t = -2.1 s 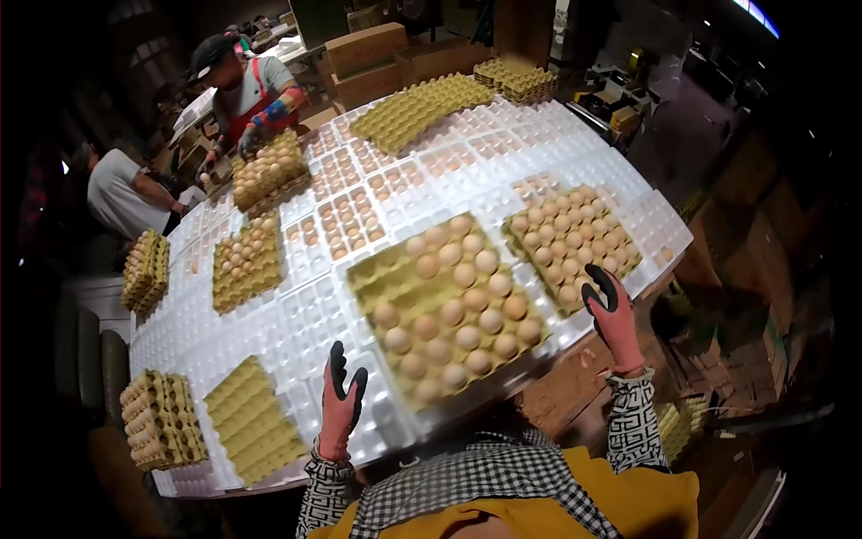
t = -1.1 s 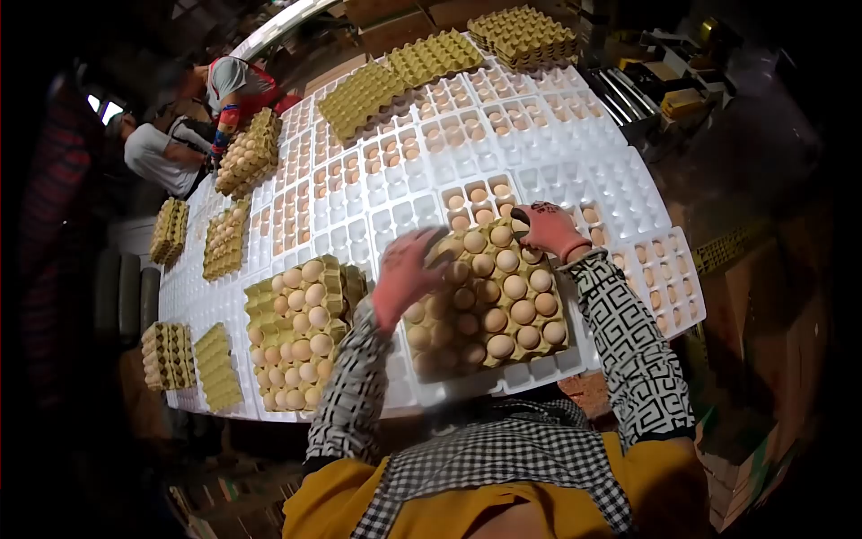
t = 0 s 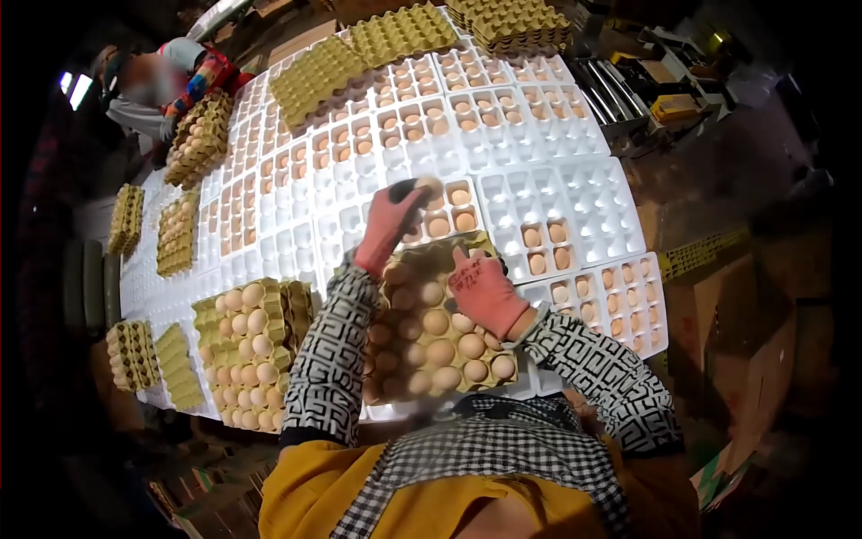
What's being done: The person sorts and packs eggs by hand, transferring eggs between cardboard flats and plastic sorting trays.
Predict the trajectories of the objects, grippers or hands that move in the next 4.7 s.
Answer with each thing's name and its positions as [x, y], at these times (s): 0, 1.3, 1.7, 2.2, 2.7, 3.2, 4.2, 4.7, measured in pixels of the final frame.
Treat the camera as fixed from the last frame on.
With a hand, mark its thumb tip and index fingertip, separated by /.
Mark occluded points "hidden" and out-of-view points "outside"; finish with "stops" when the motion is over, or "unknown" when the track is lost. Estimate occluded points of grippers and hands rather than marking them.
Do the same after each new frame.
pale egg: hidden [398, 298] [409, 296] [520, 210] [502, 209] [502, 209] hidden hidden
brown egg: hidden hidden hidden hidden hidden [382, 335] [388, 347] [617, 244]
brown egg: hidden hidden hidden hidden hidden [349, 291] [347, 286] [599, 250]
left hand: [427, 189]/[430, 188] [389, 287]/[392, 252] [367, 293]/[361, 263] [439, 258]/[426, 238] [521, 263]/[525, 244] [341, 312]/[324, 299] [350, 304]/[337, 276] [593, 266]/[586, 242]
right hand: [462, 294]/[465, 283] [455, 282]/[446, 260] [403, 311]/[404, 288] [530, 218]/[540, 195] [594, 296]/[597, 274] [492, 344]/[492, 310] [391, 376]/[392, 337] [620, 251]/[630, 231]

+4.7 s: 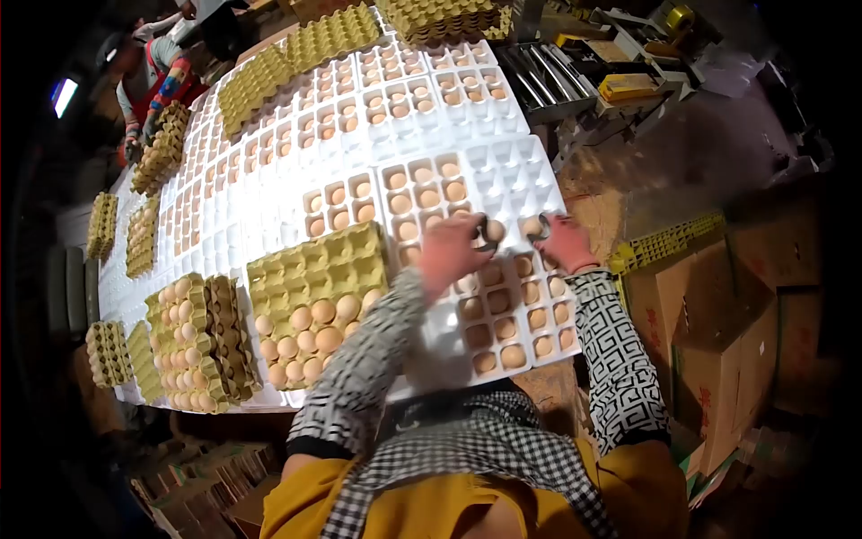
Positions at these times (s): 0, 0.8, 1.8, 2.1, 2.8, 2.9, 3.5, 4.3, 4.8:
pale egg: hidden hidden hidden hidden hidden hidden [321, 373] [337, 335] [518, 141]
left hand: [482, 250]/[474, 224] [359, 359]/[347, 330] [302, 335]/[295, 308] [284, 287]/[295, 272] [508, 177]/[507, 154] [497, 187]/[503, 165] [273, 381]/[251, 357] [308, 360]/[300, 339] [388, 246]/[375, 216]
right hand: [535, 234]/[548, 212] [472, 338]/[467, 304] [342, 294]/[328, 266] [385, 293]/[383, 280] [548, 178]/[559, 157] [530, 181]/[536, 157] [393, 376]/[378, 339] [360, 345]/[354, 315] [515, 157]/[525, 141]

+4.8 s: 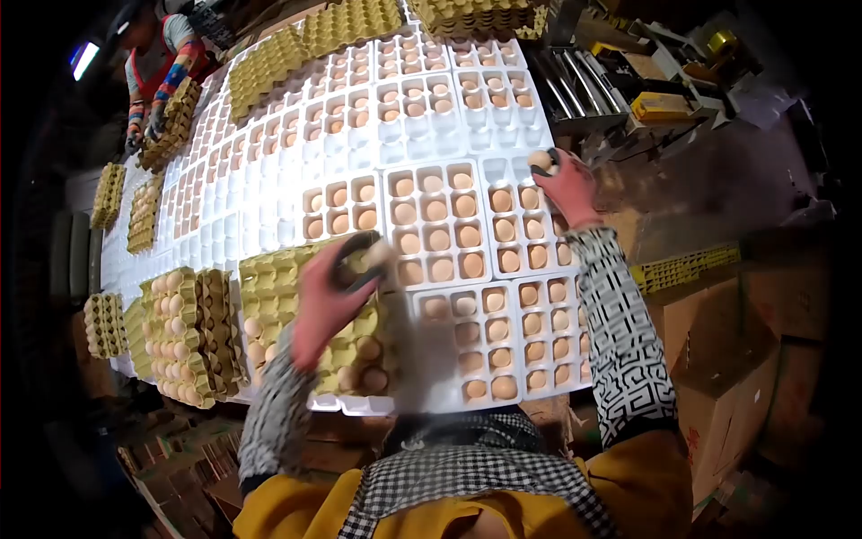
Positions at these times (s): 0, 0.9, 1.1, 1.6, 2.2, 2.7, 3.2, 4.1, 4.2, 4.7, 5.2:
pale egg: hidden hidden hidden [251, 391] [210, 365] [321, 265] [477, 156] hidden hidden hidden hidden
pale egg: hidden hidden hidden [256, 361] [252, 365] [312, 385] [556, 138] hidden hidden hidden hidden
left hand: [379, 274]/[368, 238] [437, 190]/[441, 174] [298, 328]/[303, 297] [260, 396]/[257, 380] [211, 376]/[212, 353] [253, 345]/[240, 338] [481, 168]/[462, 143] [432, 94]/[426, 84] [449, 106]/[442, 96] [245, 287]/[245, 265] [236, 351]/[233, 334]
right hand: [534, 177]/[548, 159] [521, 291]/[530, 260] [387, 384]/[386, 338] [374, 393]/[378, 354] [274, 375]/[265, 347] [321, 397]/[323, 372] [554, 155]/[566, 138] [518, 130]/[523, 116] [526, 132]/[532, 119] [396, 379]/[391, 339] [262, 397]/[256, 373]

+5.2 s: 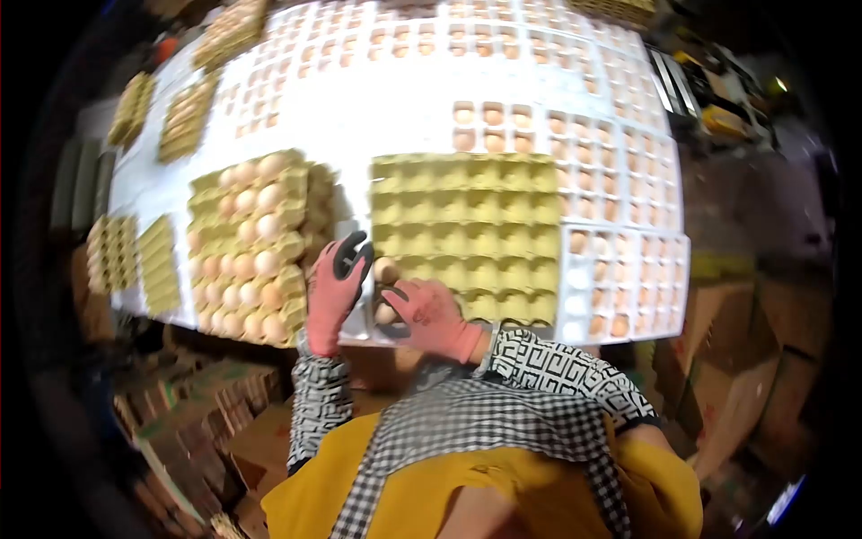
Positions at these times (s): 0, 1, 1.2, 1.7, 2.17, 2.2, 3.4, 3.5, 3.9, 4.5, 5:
green cardboard egg flat: [466, 240] [466, 240] [476, 240] [633, 177] [617, 169] stops
brown egg: hidden hidden hidden [536, 330] [517, 325] [536, 325] hidden hidden hidden hidden hidden
pale egg: hidden hidden hidden [449, 333] [436, 313] [435, 314] hidden hidden hidden hidden hidden
brown egg: hidden hidden hidden [527, 279] [527, 279] [527, 279] [527, 279] [527, 279] [527, 279] [543, 326] hidden
left hand: [366, 265]/[360, 243] [597, 353]/[616, 328] [529, 349]/[532, 328] [395, 351]/[385, 330] [431, 328]/[430, 294] [428, 326]/[426, 293] [506, 334]/[510, 309] [500, 332]/[503, 308] [468, 333]/[481, 301] [467, 307]/[468, 277] [468, 351]/[473, 335]
right hand: [395, 327]/[392, 294] [605, 333]/[624, 302] [539, 315]/[542, 278] [623, 269]/[635, 246] [524, 336]/[536, 307] [541, 337]/[554, 309] [612, 338]/[624, 325] [607, 339]/[617, 327] [530, 325]/[535, 296] [541, 342]/[554, 314] [579, 303]/[581, 284]

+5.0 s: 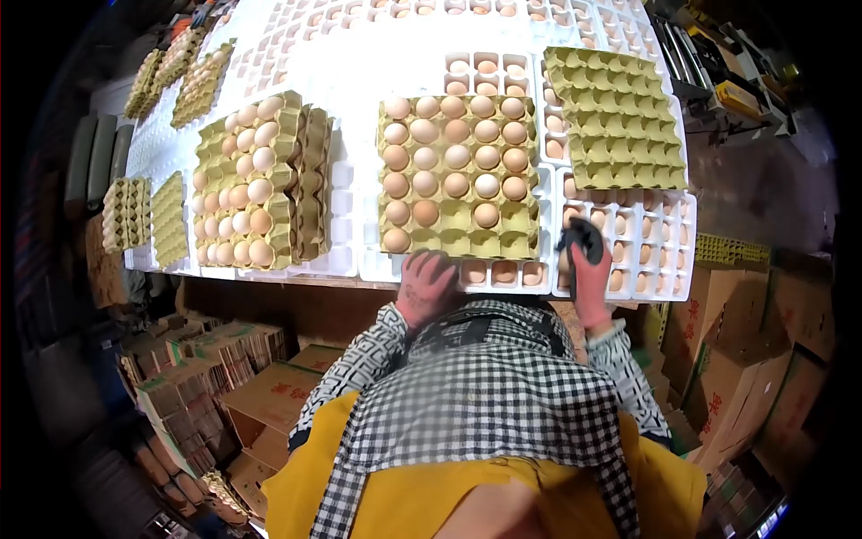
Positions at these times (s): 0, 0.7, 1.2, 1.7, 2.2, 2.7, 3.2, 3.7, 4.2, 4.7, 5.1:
green cardboard egg flat: [616, 119] [616, 119] [616, 119] [616, 119] [616, 119] [616, 119] [616, 119] [608, 124] [659, 141] [648, 159] [648, 159]
brown egg: [515, 187] [545, 173] hidden hidden hidden hidden hidden hidden hidden hidden hidden
left hand: [453, 291]/[456, 271] [443, 191]/[443, 165] [444, 128]/[434, 103] [460, 7]/outside [437, 78]/[449, 51] [454, 125]/[458, 97] [484, 126]/[481, 106] [556, 26]/[537, 17] [520, 34]/[522, 26] [435, 126]/[446, 99] [421, 103]/[431, 80]
right hand: [568, 242]/[572, 222] [543, 191]/[551, 161] [524, 158]/[535, 129] [490, 18]/[503, 11] [480, 99]/[475, 75] [509, 110]/[524, 98] [565, 28]/[575, 18] [578, 66]/[580, 43] [659, 87]/[668, 56] [516, 145]/[526, 114] [585, 61]/[601, 45]

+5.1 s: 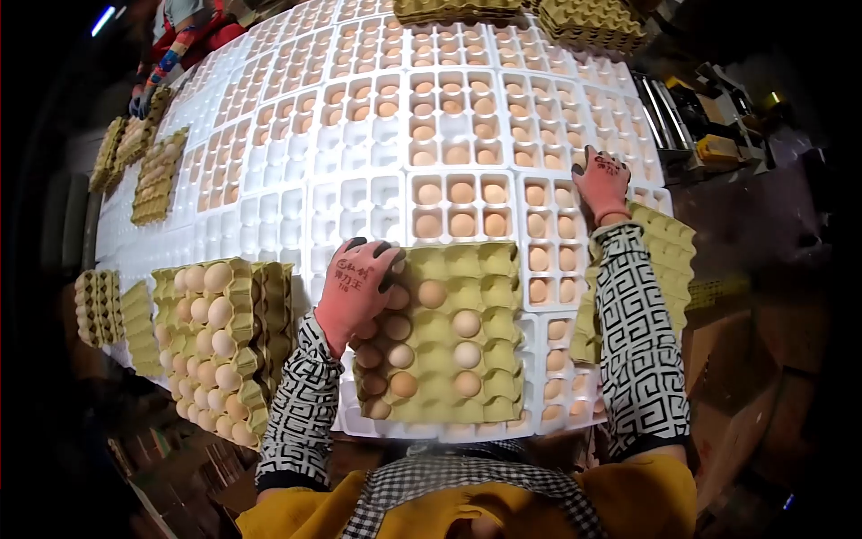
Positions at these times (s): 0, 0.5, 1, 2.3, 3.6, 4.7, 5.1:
pale egg: [466, 323] [466, 323] [531, 347] hidden hidden hidden hidden
brown egg: [432, 294] [432, 294] [340, 284] hidden hidden hidden hidden
pale egg: hidden hidden [396, 327] [396, 327] [344, 146] hidden hidden
brown egg: hidden hidden hidden [369, 355] [369, 355] [321, 372] hidden
left hand: [389, 273]/[399, 243] [437, 150]/[436, 135] [365, 306]/[355, 267] [349, 288]/[323, 262] [314, 203]/[304, 191] [324, 382]/[320, 355] [380, 399]/[367, 373]
right hand: [574, 170]/[592, 146] [523, 318]/[534, 277] [513, 356]/[508, 323] [385, 349]/[405, 307] [356, 165]/[351, 133] [428, 404]/[426, 367] [480, 395]/[471, 378]

